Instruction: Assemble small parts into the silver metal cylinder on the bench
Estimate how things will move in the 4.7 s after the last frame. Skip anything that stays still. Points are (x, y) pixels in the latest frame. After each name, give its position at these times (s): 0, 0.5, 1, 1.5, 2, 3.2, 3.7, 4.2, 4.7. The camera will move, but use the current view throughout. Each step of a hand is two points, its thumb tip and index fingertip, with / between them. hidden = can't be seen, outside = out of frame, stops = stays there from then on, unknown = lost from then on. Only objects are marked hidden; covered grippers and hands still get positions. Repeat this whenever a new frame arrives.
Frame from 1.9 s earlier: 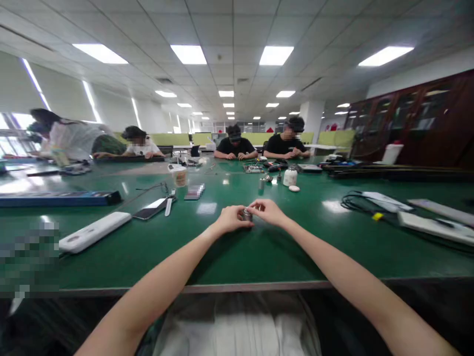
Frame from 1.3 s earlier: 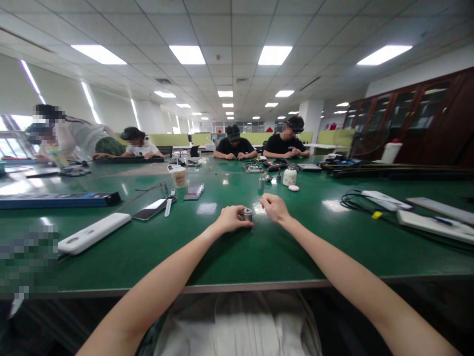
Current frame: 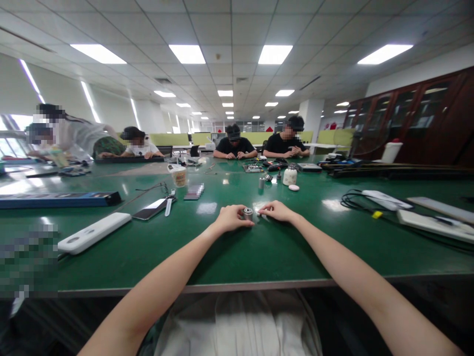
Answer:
right hand: (259, 213)/(259, 213) (258, 213)/(259, 212) (247, 205)/(246, 206) (248, 200)/(244, 208) (255, 191)/(251, 206) (258, 209)/(256, 211) (254, 206)/(253, 205) (246, 205)/(243, 204) (247, 205)/(244, 205)

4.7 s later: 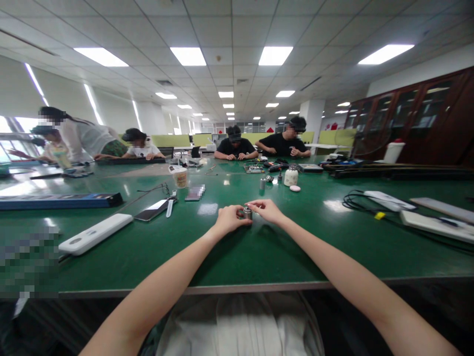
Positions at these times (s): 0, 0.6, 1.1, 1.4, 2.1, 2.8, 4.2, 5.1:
left hand: (252, 222)/(247, 213) (252, 219)/(250, 207) (251, 215)/(248, 208) (251, 209)/(250, 207) (233, 212)/(228, 210) (248, 206)/(249, 205) (249, 205)/(249, 205) (230, 212)/(227, 208)
right hand: (248, 205)/(245, 206) (255, 199)/(250, 199) stops

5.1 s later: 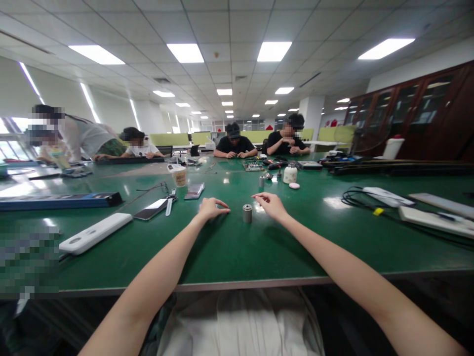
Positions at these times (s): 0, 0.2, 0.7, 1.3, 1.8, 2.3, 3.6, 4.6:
left hand: (229, 210)/(226, 206) (230, 212)/(229, 209) (247, 201)/(248, 196) (244, 196)/(246, 189) (231, 198)/(237, 206) (230, 198)/(233, 208) (233, 200)/(235, 210) (235, 201)/(235, 210)
right hand: (256, 197)/(252, 198) (256, 197)/(252, 198) (255, 198)/(252, 198) (255, 197)/(251, 198) (246, 204)/(245, 206) (246, 203)/(245, 204) (263, 199)/(264, 201) (257, 198)/(256, 197)

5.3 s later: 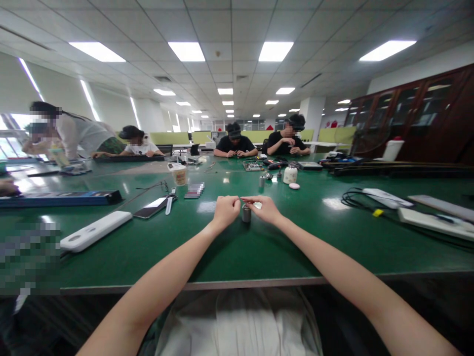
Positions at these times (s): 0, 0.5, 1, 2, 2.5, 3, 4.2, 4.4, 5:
left hand: (237, 201)/(237, 210) (238, 201)/(240, 210) (239, 202)/(241, 210) (247, 204)/(247, 203) (230, 208)/(228, 206) (230, 210)/(227, 208) (243, 196)/(243, 192) (244, 198)/(244, 196) (244, 199)/(243, 198)

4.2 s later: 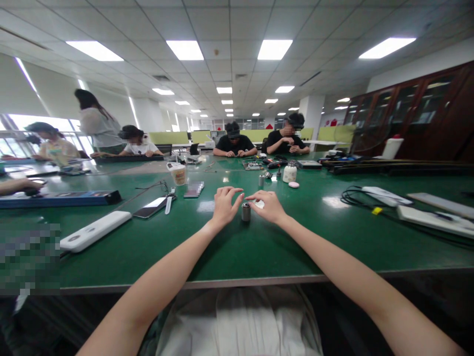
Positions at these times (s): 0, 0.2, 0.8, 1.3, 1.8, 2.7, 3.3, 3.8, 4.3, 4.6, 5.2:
left hand: (242, 195)/(242, 191) (243, 197)/(243, 195) (243, 198)/(243, 197) (233, 195)/(238, 197) (227, 198)/(231, 206) (227, 198)/(230, 206) (230, 199)/(232, 207) stops
right hand: (249, 203)/(245, 200) (247, 205)/(246, 204) (246, 203)/(244, 200) (248, 203)/(244, 196) (245, 203)/(245, 204) (260, 207)/(263, 206) (246, 202)/(246, 201) (245, 202)/(246, 202) (253, 195)/(254, 196) (259, 201)/(260, 203) (251, 197)/(250, 195)

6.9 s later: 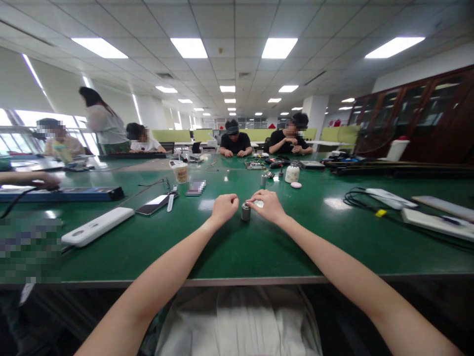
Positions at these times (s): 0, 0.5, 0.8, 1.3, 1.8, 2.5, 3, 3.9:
right hand: (248, 203)/(248, 203) (247, 203)/(244, 201) (248, 203)/(244, 201) (249, 204)/(244, 202) (244, 200)/(244, 200) (264, 207)/(264, 205) (246, 201)/(245, 200) (246, 202)/(246, 204)

